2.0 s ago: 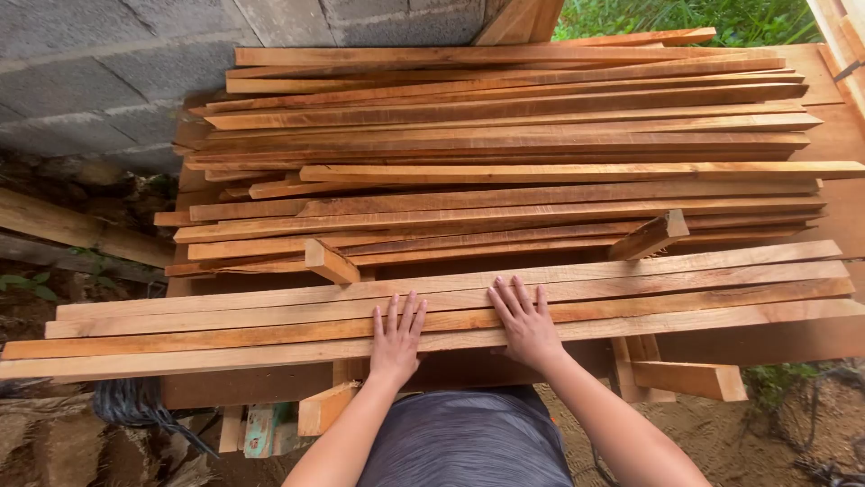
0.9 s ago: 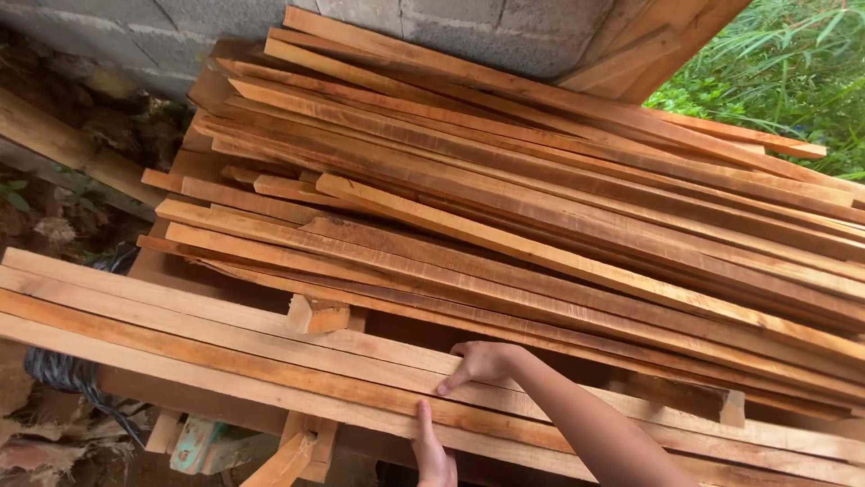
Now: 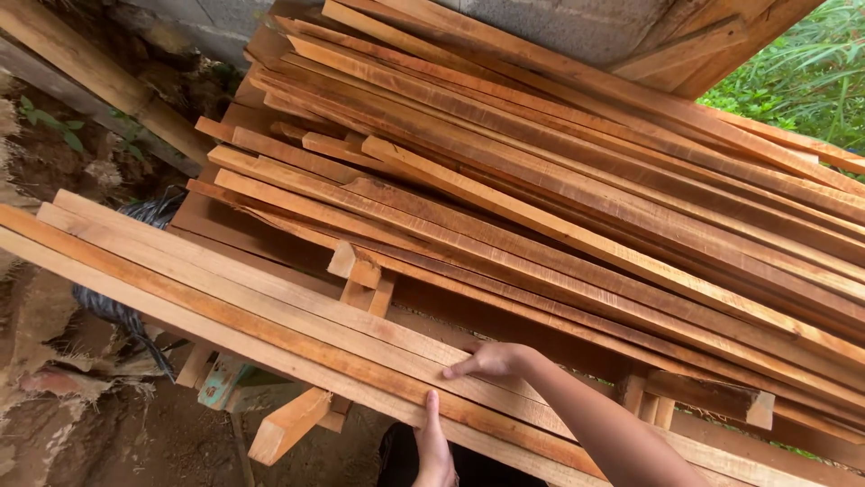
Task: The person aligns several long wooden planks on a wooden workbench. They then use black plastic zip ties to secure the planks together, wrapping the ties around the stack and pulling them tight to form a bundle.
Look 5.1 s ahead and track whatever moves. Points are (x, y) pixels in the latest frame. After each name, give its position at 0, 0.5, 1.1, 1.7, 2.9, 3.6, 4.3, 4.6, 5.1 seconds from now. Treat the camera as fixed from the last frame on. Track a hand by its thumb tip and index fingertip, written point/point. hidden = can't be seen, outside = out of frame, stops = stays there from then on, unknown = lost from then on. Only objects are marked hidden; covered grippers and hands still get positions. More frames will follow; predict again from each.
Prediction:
bunch of four long wooden planks: (439, 388) (414, 383) (383, 372) (368, 368) (394, 371) (460, 393) (477, 401) stops
left hand: (429, 394)/(428, 390) (265, 409)/(277, 395) (242, 352)/(277, 341) (254, 350)/(286, 346) (271, 324)/(265, 310) (482, 418)/(475, 358) (485, 417)/(470, 358) (487, 414)/(475, 358) (490, 412)/(478, 355)
right hand: (444, 374)/(458, 350) (353, 352)/(365, 304) (270, 314)/(305, 285) (264, 312)/(296, 298) (311, 326)/(332, 299) (489, 353)/(506, 367) (502, 371)/(519, 378) (499, 367)/(512, 374) (474, 352)/(482, 361)

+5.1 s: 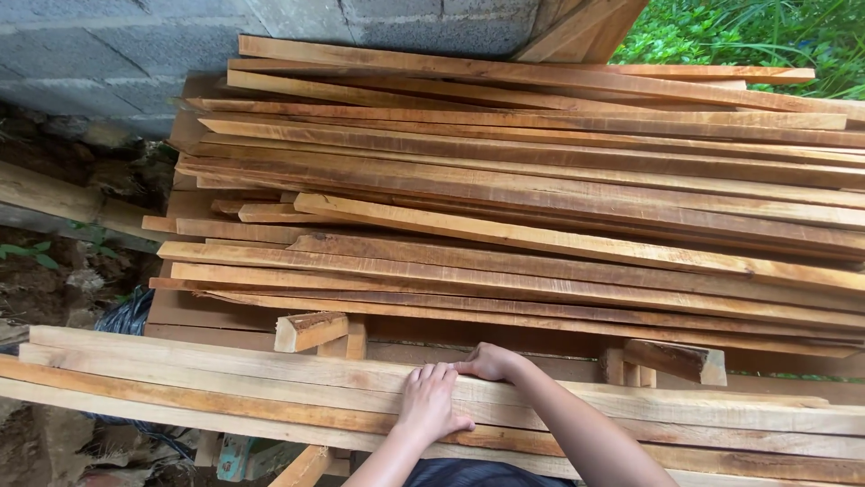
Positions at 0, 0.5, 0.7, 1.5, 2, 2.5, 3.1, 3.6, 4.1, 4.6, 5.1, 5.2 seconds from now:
bunch of four long wooden planks: (459, 419) (456, 418) (457, 420) (462, 415) (461, 437) (459, 413) (458, 394) (456, 397) (462, 392) (460, 393) (469, 395) (469, 395)
left hand: (472, 428)/(450, 374) (472, 428)/(450, 371) (469, 428)/(449, 371) (469, 419)/(441, 385) (463, 430)/(447, 389) (359, 413)/(373, 403) (353, 396)/(364, 388) (433, 464)/(419, 432) (432, 437)/(446, 373) (435, 442)/(447, 371) stops
right hand: (450, 370)/(464, 373) (461, 374)/(468, 373) (458, 374)/(464, 373) (480, 380)/(500, 379) (512, 408)/(514, 393) (571, 447)/(557, 437) (574, 430)/(557, 413) (581, 433)/(558, 410) (611, 462)/(576, 412) (600, 447)/(573, 402) (588, 464)/(558, 409) (578, 463)/(548, 410)

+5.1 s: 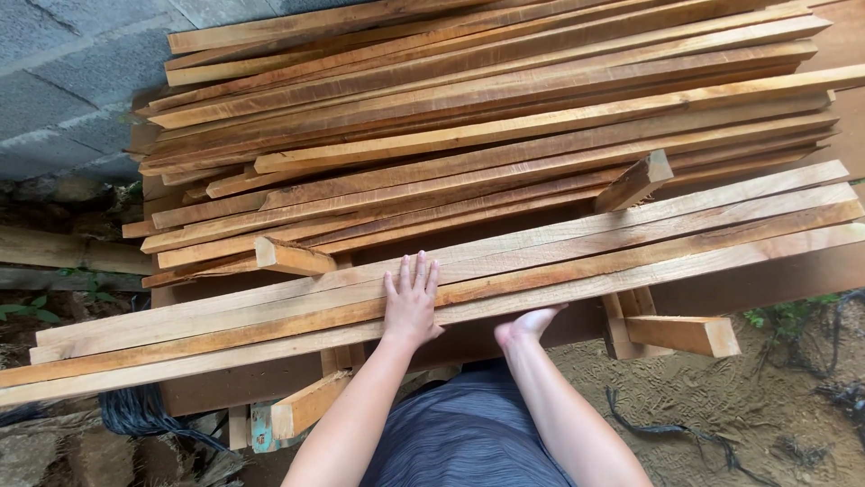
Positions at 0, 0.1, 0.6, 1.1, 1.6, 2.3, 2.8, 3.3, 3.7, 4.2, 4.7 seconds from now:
bunch of four long wooden planks: (457, 281) (457, 281) (460, 280) (458, 281) (450, 283) (461, 276) (453, 273) (432, 285) (439, 282) (454, 282) (481, 280)
left hand: (440, 332)/(433, 261) (441, 333)/(434, 261) (445, 331)/(437, 261) (446, 331)/(435, 259) (441, 331)/(430, 259) (440, 327)/(433, 255) (439, 329)/(428, 257) (439, 328)/(426, 255) (534, 298)/(499, 249) (597, 273)/(554, 234) (605, 270)/(546, 235)
right hand: (576, 301)/(545, 277) (568, 303)/(536, 281) (574, 301)/(543, 279) (552, 304)/(512, 281) (558, 301)/(527, 278) (553, 293)/(521, 270) (559, 284)/(519, 260) (615, 246)/(596, 244) (785, 224)/(749, 221) (771, 238)/(764, 240) (784, 239)/(770, 235)

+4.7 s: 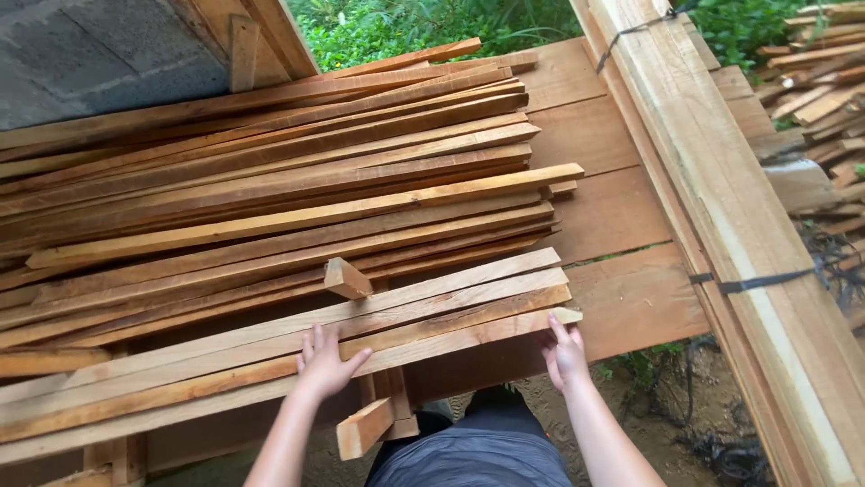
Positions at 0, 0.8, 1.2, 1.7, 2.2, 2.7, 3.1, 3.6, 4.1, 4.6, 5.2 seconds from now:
bunch of four long wooden planks: (216, 371) (229, 374) (241, 373) (246, 369) (248, 370) (251, 368) (248, 369) (242, 367) (248, 364) (250, 368) (247, 377)
left hand: (371, 351)/(324, 316) (481, 346)/(458, 282) (481, 349)/(460, 282) (470, 343)/(463, 278) (485, 346)/(471, 282) (490, 346)/(471, 282) (488, 345)/(471, 282) (480, 348)/(469, 282) (480, 343)/(470, 278) (481, 343)/(469, 278) (488, 341)/(468, 277)
right hand: (554, 316)/(555, 309) (565, 309)/(559, 300) (584, 299)/(576, 293) (626, 282)/(596, 280) (583, 304)/(592, 282) (577, 312)/(592, 282) (564, 320)/(575, 295) (636, 275)/(615, 268) (588, 250)/(569, 260) (587, 249)/(564, 252) (553, 245)/(562, 226)

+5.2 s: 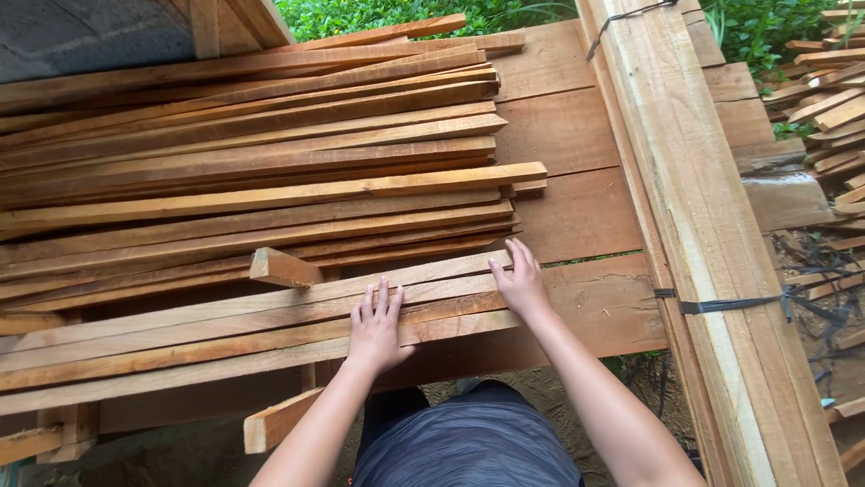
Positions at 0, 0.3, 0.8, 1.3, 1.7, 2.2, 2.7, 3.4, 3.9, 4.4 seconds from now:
bunch of four long wooden planks: (182, 349) (199, 335) (199, 335) (199, 335) (199, 335) (186, 335) (186, 333) (183, 351) (189, 356) (192, 364)
left hand: (408, 351)/(397, 284) (379, 318)/(366, 289) (233, 385)/(212, 324) (224, 379)/(203, 330) (163, 375)/(134, 325) (148, 377)/(134, 325) (150, 376)/(141, 325) (136, 354)/(175, 357) (140, 355)/(170, 357) (137, 368)/(173, 370)
right hand: (490, 262)/(509, 242) (392, 316)/(401, 285) (297, 368)/(315, 310) (308, 360)/(328, 313) (162, 374)/(191, 321) (173, 375)/(157, 321) (185, 367)/(148, 323) (122, 348)/(180, 308) (124, 341)/(193, 318) (122, 353)/(192, 320)

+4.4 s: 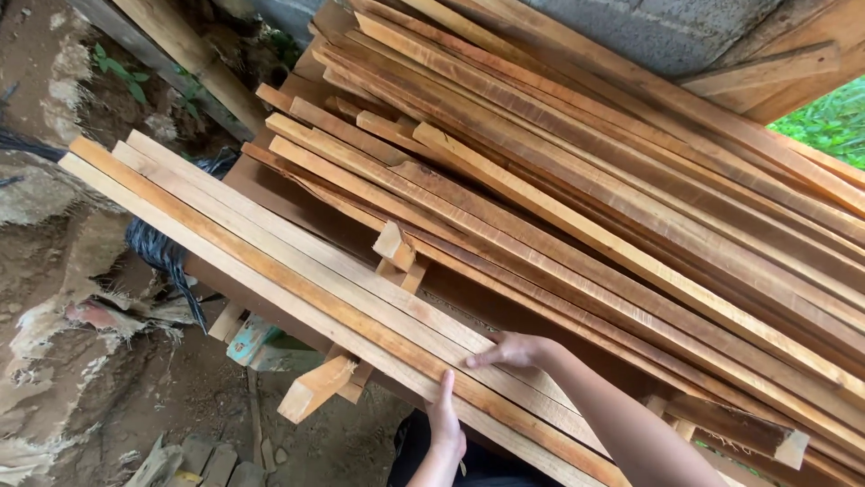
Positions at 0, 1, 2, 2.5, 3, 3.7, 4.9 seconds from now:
bunch of four long wooden planks: (466, 379) (464, 374) (385, 328) (395, 334) (386, 319) (378, 314) (373, 305)
left hand: (448, 372)/(443, 372) (411, 404)/(419, 398) (284, 283)/(321, 286) (280, 280)/(301, 285) (295, 274)/(306, 285) (290, 279)/(306, 285) (200, 255)/(199, 249)
right hand: (468, 366)/(491, 335) (440, 352)/(454, 308) (298, 256)/(337, 255) (303, 253)/(340, 249) (300, 254)/(332, 255) (296, 251)/(330, 233) (240, 279)/(247, 272)

